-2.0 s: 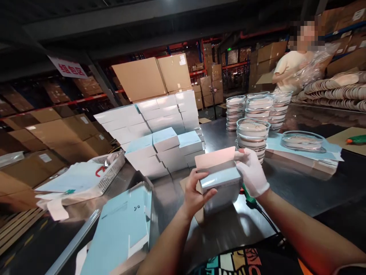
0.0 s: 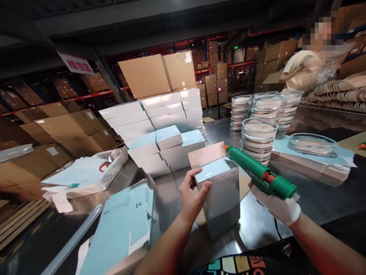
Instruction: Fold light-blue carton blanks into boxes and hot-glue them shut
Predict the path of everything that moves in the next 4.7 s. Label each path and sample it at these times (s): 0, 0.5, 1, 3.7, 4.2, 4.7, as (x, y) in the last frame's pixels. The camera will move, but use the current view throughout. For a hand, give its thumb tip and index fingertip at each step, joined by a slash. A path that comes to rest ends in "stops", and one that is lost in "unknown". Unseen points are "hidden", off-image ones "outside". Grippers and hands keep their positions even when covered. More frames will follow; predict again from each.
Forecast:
light-blue carton: (218, 195) (221, 200) (224, 203) (220, 152) (212, 179) (221, 181)
green hot glue gun: hidden (255, 166) (252, 191) stops
round plate set in clear packaging: (259, 128) (259, 128) (259, 128) (255, 146) (252, 159) hidden
left hand: (210, 180)/(202, 171) (204, 177)/(199, 170) (208, 181)/(205, 173) (215, 172)/(211, 164) (205, 196)/(190, 180) (215, 205)/(203, 188)

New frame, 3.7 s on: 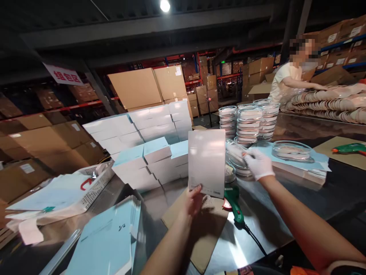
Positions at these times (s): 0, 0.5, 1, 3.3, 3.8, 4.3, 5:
light-blue carton: (206, 163) (200, 191) (209, 193) (191, 208) (190, 210) (192, 212) (187, 209)
green hot glue gun: (233, 200) (233, 200) (233, 200) (222, 188) (220, 185) (216, 196) (216, 196)
round plate set in clear packaging: (239, 156) (225, 173) hidden hidden hidden hidden hidden
left hand: (201, 185)/(199, 176) (193, 210)/(178, 194) (202, 220)/(191, 201) (186, 216)/(176, 204) (183, 217)/(173, 204) (183, 222)/(177, 207) (178, 219)/(175, 209)
right hand: (244, 154)/(242, 156) (236, 161)/(243, 169) (230, 194)/(234, 164) (218, 199)/(222, 203) (219, 187)/(216, 197) (202, 192)/(196, 186) (200, 206)/(194, 197)

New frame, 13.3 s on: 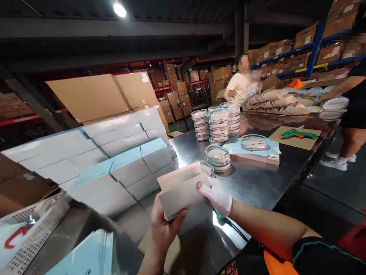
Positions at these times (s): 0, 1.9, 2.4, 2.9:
green hot glue gun: (219, 216) (203, 181) (211, 195) (218, 207)
light-blue carton: (183, 191) (178, 199) (181, 206) (187, 217)
left hand: (183, 209)/(171, 195) (176, 201)/(167, 192) (173, 202)/(164, 193) (164, 202)/(162, 192)
right hand: (195, 183)/(191, 184) (200, 191)/(202, 191) unknown

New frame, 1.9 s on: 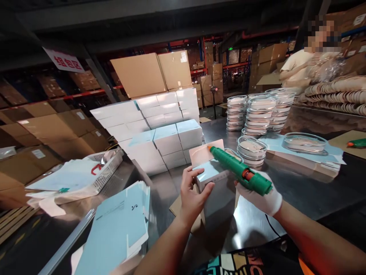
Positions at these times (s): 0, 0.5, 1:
green hot glue gun: (240, 170) (244, 187) (248, 201)
light-blue carton: (213, 180) (216, 187) (221, 198)
left hand: (211, 181)/(203, 171) (210, 180)/(200, 171) (202, 178)/(198, 169)

